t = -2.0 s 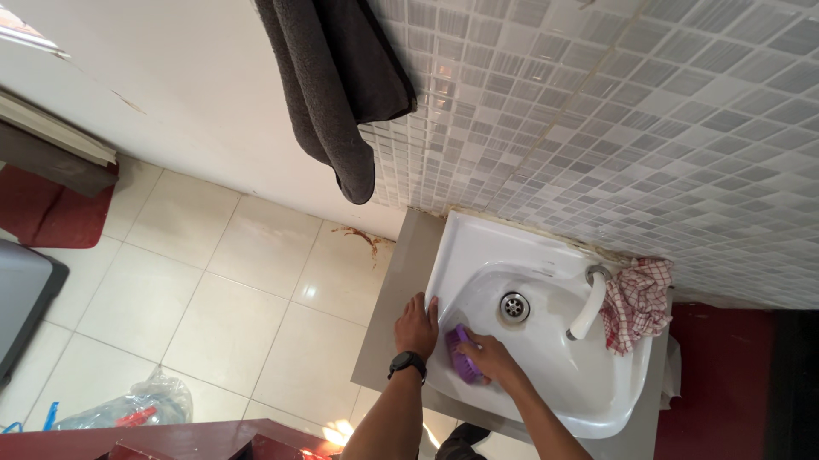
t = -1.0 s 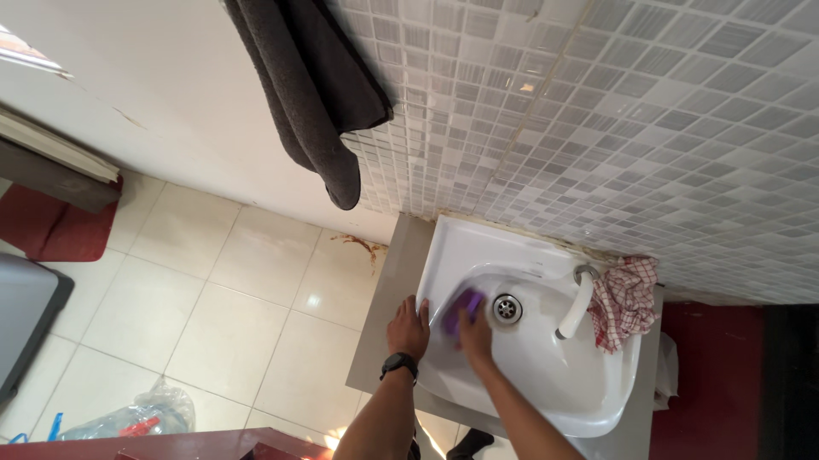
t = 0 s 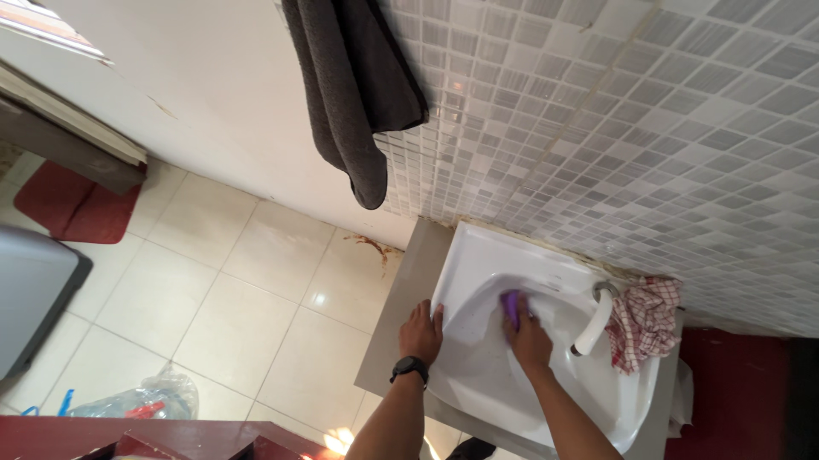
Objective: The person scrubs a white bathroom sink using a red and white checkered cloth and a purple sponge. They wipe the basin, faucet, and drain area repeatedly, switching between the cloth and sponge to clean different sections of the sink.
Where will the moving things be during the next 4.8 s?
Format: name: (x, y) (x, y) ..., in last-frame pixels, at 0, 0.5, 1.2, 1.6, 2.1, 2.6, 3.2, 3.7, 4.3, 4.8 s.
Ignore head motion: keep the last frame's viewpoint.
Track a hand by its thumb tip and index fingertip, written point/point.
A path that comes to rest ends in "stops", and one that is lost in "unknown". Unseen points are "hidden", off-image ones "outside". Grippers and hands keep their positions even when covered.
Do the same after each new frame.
purple scrubbing sponge: (513, 308) (463, 353) (552, 353) (509, 354) (471, 334) (493, 321) (481, 361) (462, 365) (460, 354) (476, 313)
right hand: (502, 322)/(518, 294) (461, 333)/(458, 347) (540, 342)/(555, 344) (508, 363)/(514, 335) (471, 353)/(480, 322) (489, 336)/(509, 306) (484, 368)/(485, 335) (466, 345)/(477, 338) (464, 338)/(465, 345) (479, 306)/(482, 306)

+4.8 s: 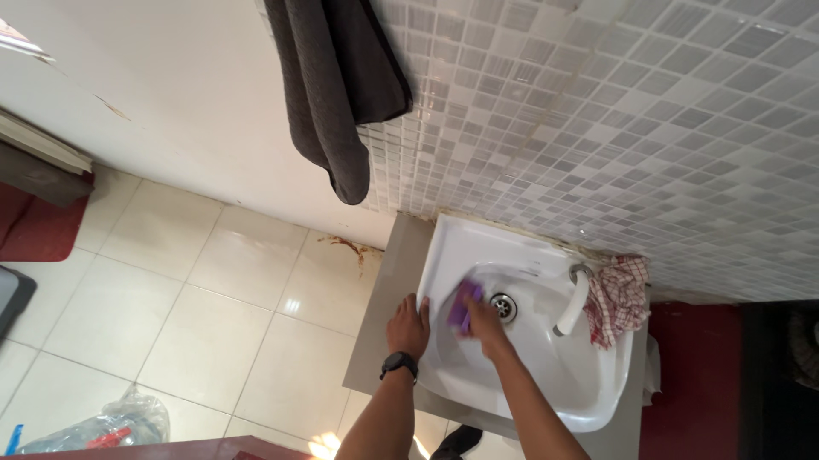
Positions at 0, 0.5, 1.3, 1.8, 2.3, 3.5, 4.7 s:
purple scrubbing sponge: (463, 305) (534, 333) (491, 322) (532, 309) (539, 318) (534, 364) (472, 309)
right hand: (467, 299)/(468, 298) (523, 348)/(529, 317) (489, 344)/(494, 312) (525, 328)/(531, 298) (528, 338)/(533, 310) (531, 389)/(524, 355) (463, 312)/(494, 299)

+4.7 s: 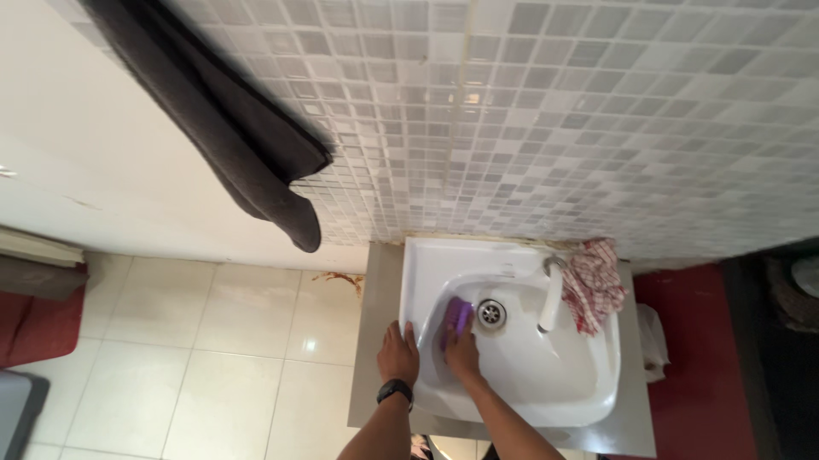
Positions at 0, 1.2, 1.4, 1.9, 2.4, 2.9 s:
purple scrubbing sponge: (457, 321) (514, 379) (471, 378) (473, 362) (523, 332) (531, 318)
right hand: (449, 325)/(476, 306) (516, 388)/(515, 363) (479, 396)/(478, 371) (476, 379)/(465, 356) (515, 349)/(515, 322) (523, 346)/(520, 318)

